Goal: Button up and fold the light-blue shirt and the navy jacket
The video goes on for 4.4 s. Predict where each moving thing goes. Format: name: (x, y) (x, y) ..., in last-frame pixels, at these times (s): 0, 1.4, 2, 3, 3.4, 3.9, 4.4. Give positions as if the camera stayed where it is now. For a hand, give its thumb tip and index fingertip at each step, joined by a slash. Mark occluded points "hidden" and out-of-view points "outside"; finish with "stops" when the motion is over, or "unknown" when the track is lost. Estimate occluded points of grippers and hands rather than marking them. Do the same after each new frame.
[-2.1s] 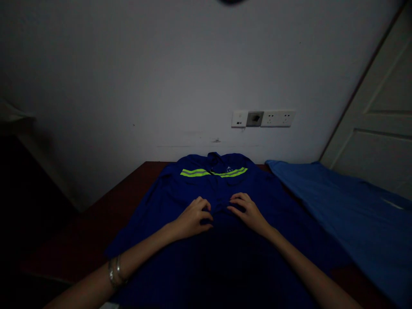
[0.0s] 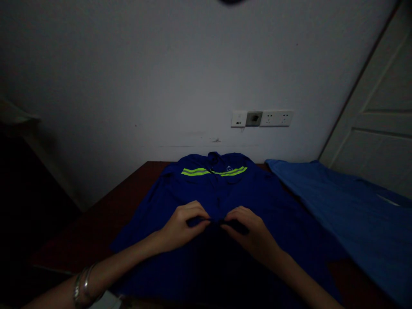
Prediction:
left hand: (209, 222)/(211, 223) (221, 232)/(225, 233) (235, 227)/(236, 225) (233, 223)/(235, 224) (234, 219)/(237, 220) (233, 217)/(234, 217) (230, 218)/(231, 219)
right hand: (225, 227)/(224, 225) (289, 222)/(287, 224) (276, 204)/(272, 198) (230, 231)/(236, 218) (238, 230)/(234, 206) (262, 232)/(245, 217) (250, 229)/(235, 218)

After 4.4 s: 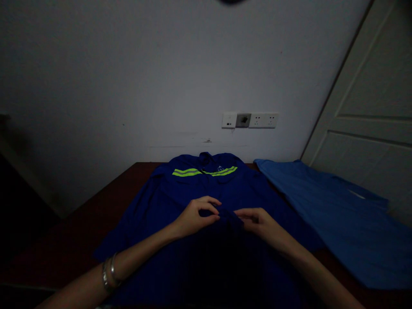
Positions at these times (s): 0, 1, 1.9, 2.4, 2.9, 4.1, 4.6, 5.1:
right hand: (238, 227)/(224, 217) (228, 221)/(222, 215) (229, 222)/(225, 217) (228, 222)/(225, 220) (229, 222)/(225, 220) (226, 222)/(221, 223) (227, 220)/(222, 224) (229, 217)/(225, 221)

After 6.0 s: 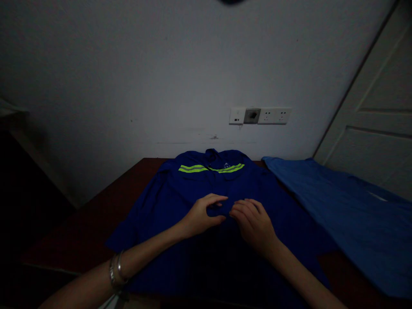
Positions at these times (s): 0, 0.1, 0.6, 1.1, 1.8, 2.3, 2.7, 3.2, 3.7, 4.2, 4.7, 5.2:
left hand: (225, 220)/(230, 202) (225, 220)/(233, 208) (226, 214)/(228, 213) (225, 210)/(225, 210) (219, 193)/(219, 192) (219, 191)/(219, 191) (217, 190)/(217, 192) (215, 196)/(218, 188) (212, 193)/(214, 185) (213, 200)/(215, 197) (218, 221)/(219, 214) (220, 219)/(219, 215)
right hand: (238, 216)/(230, 216) (236, 215)/(229, 215) (235, 214)/(230, 214) (234, 211)/(229, 204) (222, 237)/(216, 211) (217, 227)/(217, 201) (214, 218)/(220, 195) (219, 207)/(219, 193) (228, 188)/(228, 188) (231, 184)/(231, 185) (231, 184)/(230, 185) (234, 186)/(233, 180)

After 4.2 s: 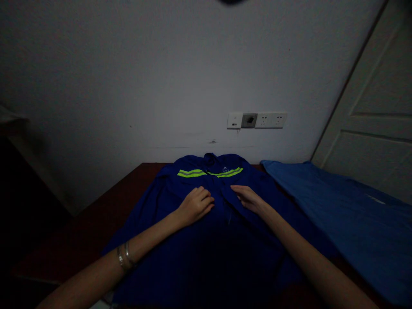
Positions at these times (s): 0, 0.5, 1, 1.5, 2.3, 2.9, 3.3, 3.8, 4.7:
navy jacket with neon stripes: (216, 220) (216, 220) (217, 220) (217, 222) (215, 239) (219, 245) (219, 247) (219, 248) (220, 241)
left hand: (212, 206)/(214, 202) (218, 227)/(218, 220) (219, 224)/(218, 221) (213, 224)/(217, 220) (207, 287)/(222, 283) (216, 207)/(224, 203) (226, 218)/(226, 215) (226, 219)/(228, 219) (227, 213)/(227, 216)
right hand: (230, 189)/(230, 190) (230, 189)/(229, 190) (233, 191)/(232, 185) (222, 206)/(219, 197) (239, 241)/(228, 237) (248, 201)/(242, 200) (240, 202)/(234, 197) (234, 209)/(228, 206) (248, 207)/(232, 207)

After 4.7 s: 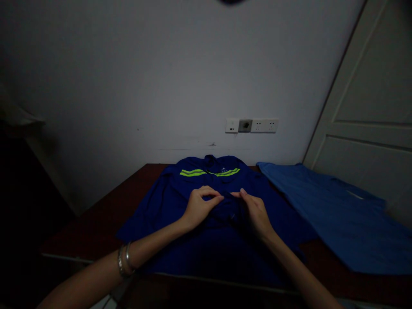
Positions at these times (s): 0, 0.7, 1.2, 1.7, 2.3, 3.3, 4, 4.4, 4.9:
navy jacket with neon stripes: (217, 218) (218, 216) (218, 212) (217, 209) (217, 208) (216, 207) (216, 210) stops
left hand: (223, 197)/(223, 199) (227, 201)/(227, 204) (227, 200)/(228, 202) (226, 202)/(227, 203) (224, 199)/(226, 202) (222, 200)/(223, 202) (224, 268)/(232, 273) (214, 214)/(218, 218) (185, 181)/(187, 178)
right hand: (239, 191)/(227, 193) (232, 202)/(229, 200) (233, 200)/(230, 203) (230, 202)/(224, 204) (232, 197)/(228, 199) (232, 210)/(227, 198) (264, 273)/(252, 275) (245, 250)/(234, 250) (203, 158)/(202, 161)

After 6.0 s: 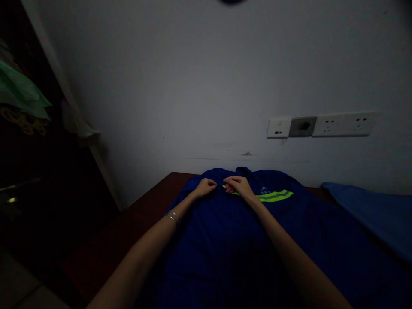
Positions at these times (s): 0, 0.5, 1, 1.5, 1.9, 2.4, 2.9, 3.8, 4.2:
right hand: (226, 180)/(224, 182) (227, 189)/(226, 181) (230, 186)/(230, 182) (230, 185)/(231, 182) (222, 196)/(219, 197) (223, 204)/(220, 204) (224, 203)/(224, 206) (225, 195)/(225, 196) (224, 194)/(225, 196)

